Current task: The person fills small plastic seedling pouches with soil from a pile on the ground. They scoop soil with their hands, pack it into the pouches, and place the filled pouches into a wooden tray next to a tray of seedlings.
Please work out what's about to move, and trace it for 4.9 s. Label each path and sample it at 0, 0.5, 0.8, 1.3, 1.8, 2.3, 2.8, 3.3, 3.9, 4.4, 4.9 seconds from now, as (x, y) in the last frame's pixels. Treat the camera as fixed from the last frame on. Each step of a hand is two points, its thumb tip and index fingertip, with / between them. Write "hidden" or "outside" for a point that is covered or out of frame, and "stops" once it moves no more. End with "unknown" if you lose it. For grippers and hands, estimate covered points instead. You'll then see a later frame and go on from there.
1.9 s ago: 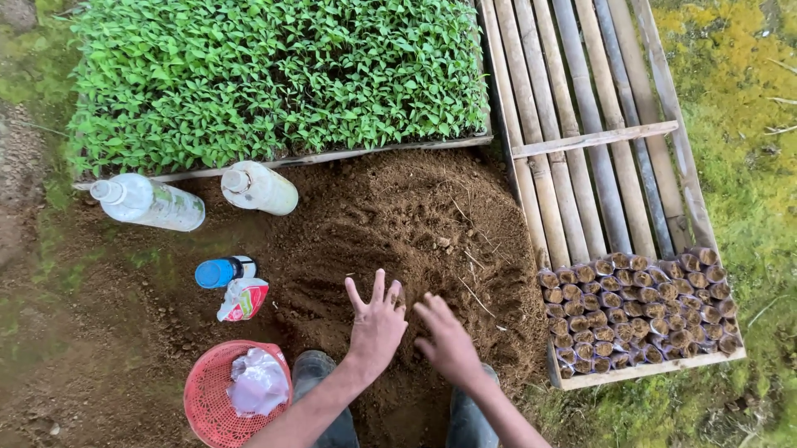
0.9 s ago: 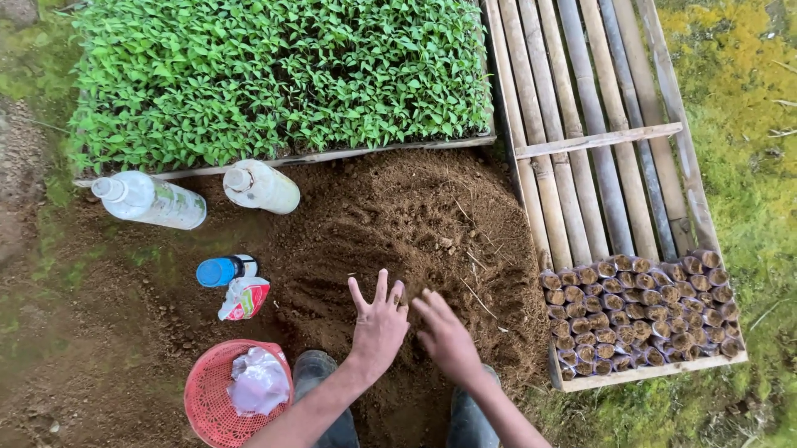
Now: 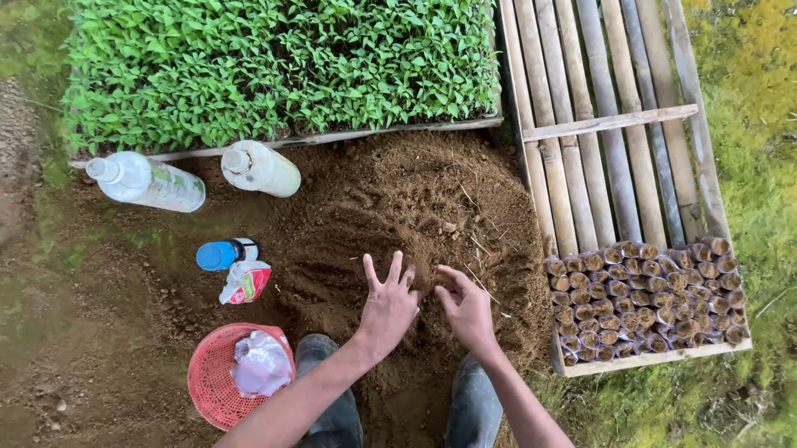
right hand: (438, 290)/(440, 267) (435, 299)/(416, 292) (442, 298)/(414, 292) (441, 302)/(426, 283) (434, 296)/(426, 291) (442, 296)/(440, 274) (423, 300)/(413, 295) (443, 277)/(440, 273) (452, 284)/(447, 269) (439, 307)/(425, 293) (438, 286)/(428, 274)

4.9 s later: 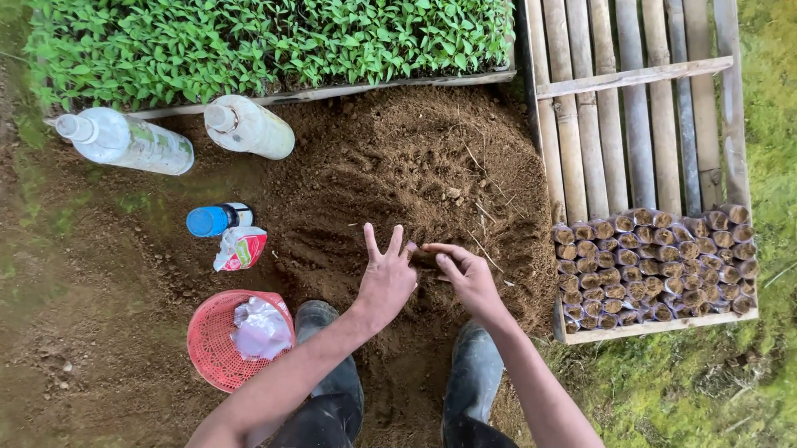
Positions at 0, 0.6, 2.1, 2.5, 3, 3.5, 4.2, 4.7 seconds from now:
right hand: (439, 255)/(429, 243) (454, 274)/(428, 244) (445, 285)/(413, 268) (436, 278)/(428, 270) (449, 263)/(450, 246) (436, 264)/(431, 259) (427, 287)/(416, 278) (445, 267)/(426, 262)

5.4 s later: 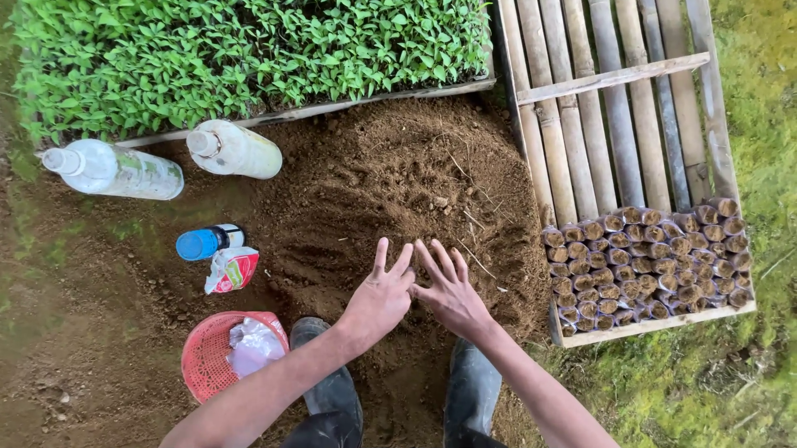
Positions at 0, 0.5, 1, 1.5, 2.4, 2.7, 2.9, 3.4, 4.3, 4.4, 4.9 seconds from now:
small clear plastic seedling pouch: (411, 279) (411, 279) (411, 281) (413, 280) (426, 281) (430, 283) (434, 286) (407, 283) (407, 291) stops
left hand: (394, 295)/(397, 291) (399, 302)/(398, 291) (401, 320)/(400, 292) (401, 322)/(399, 293) (411, 320)/(411, 287) (417, 301)/(425, 293) (430, 309)/(431, 300) (406, 252)/(443, 249) (407, 256)/(435, 255) (408, 256)/(436, 253) (414, 262)/(438, 267)
right hand: (435, 296)/(412, 289) (433, 294)/(409, 283) (428, 297)/(409, 288) (433, 299)/(405, 286) (408, 301)/(429, 254) (421, 279)/(420, 261) (414, 282)/(418, 267) (398, 291)/(404, 274) (417, 291)/(419, 288) stops

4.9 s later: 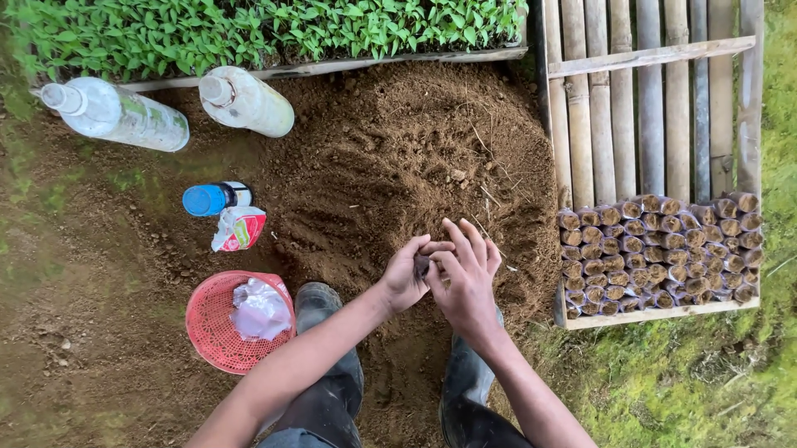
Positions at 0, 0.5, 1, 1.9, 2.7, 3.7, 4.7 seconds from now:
small clear plastic seedling pouch: (422, 266) (385, 242) (384, 234) (416, 245) (420, 256) (415, 262) (389, 241)
left hand: (426, 235)/(450, 242) (381, 218)/(402, 221) (380, 209)/(401, 208) (414, 218)/(437, 224) (418, 230)/(438, 244) (414, 236)/(442, 245) (386, 217)/(410, 217)
right hand: (433, 264)/(432, 260) (447, 227)/(435, 210) (452, 227)/(452, 223) (435, 266)/(412, 251) (431, 268)/(428, 265) (411, 276)/(409, 268) (455, 228)/(455, 219)

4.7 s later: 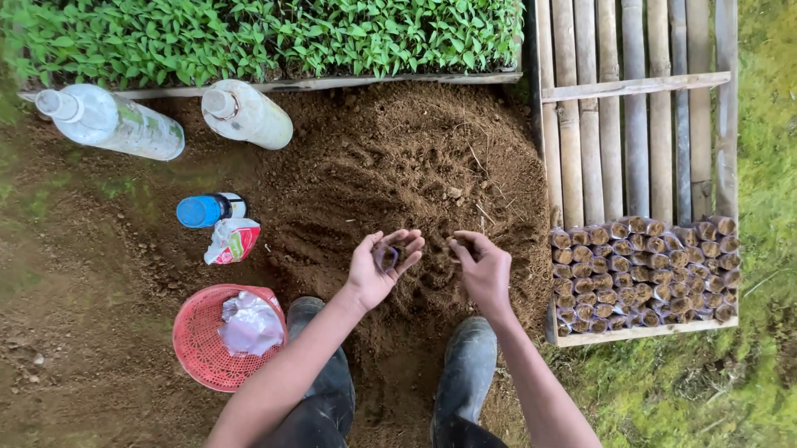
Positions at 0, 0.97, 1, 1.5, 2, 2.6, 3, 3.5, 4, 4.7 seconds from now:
small clear plastic seedling pouch: (386, 256) (370, 251) (370, 251) (400, 260) (413, 267) (411, 269) (412, 270) stops
left hand: (383, 232)/(407, 233) (365, 226)/(388, 225) (364, 225)/(387, 224) (398, 237)/(422, 238) (411, 242)/(436, 248) (405, 247)/(428, 254) (409, 243)/(436, 255) (421, 237)/(429, 253) (418, 245)/(442, 257) (414, 246)/(430, 259)
right hand: (451, 245)/(451, 236) (422, 274)/(411, 267) (423, 274)/(413, 270) (443, 264)/(434, 252) (424, 285)/(411, 259) (410, 297)/(403, 274) (418, 281)/(419, 266) (418, 290)/(415, 283) (426, 279)/(422, 273) (417, 298)/(423, 290)

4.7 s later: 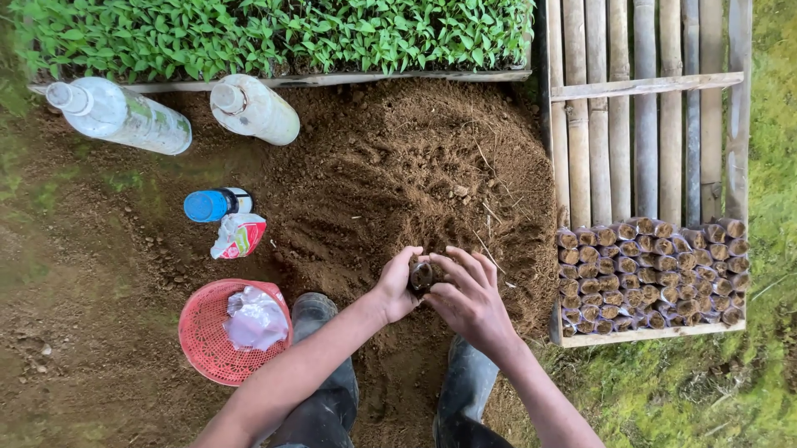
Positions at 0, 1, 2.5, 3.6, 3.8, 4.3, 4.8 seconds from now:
small clear plastic seedling pouch: (421, 275) (420, 271) (392, 251) (408, 258) (414, 261) (417, 270) (417, 272)
left hand: (422, 245)/(438, 258) (418, 246)/(445, 259) (392, 225)/(416, 228) (405, 233)/(431, 236) (414, 238)/(440, 243) (413, 241)/(441, 247) (416, 245)/(441, 252)
right hand: (424, 297)/(431, 289) (430, 306)/(412, 273) (448, 263)/(454, 266) (450, 262)/(449, 249) (414, 277)/(414, 258) (421, 286)/(424, 257) (432, 276)/(433, 269)

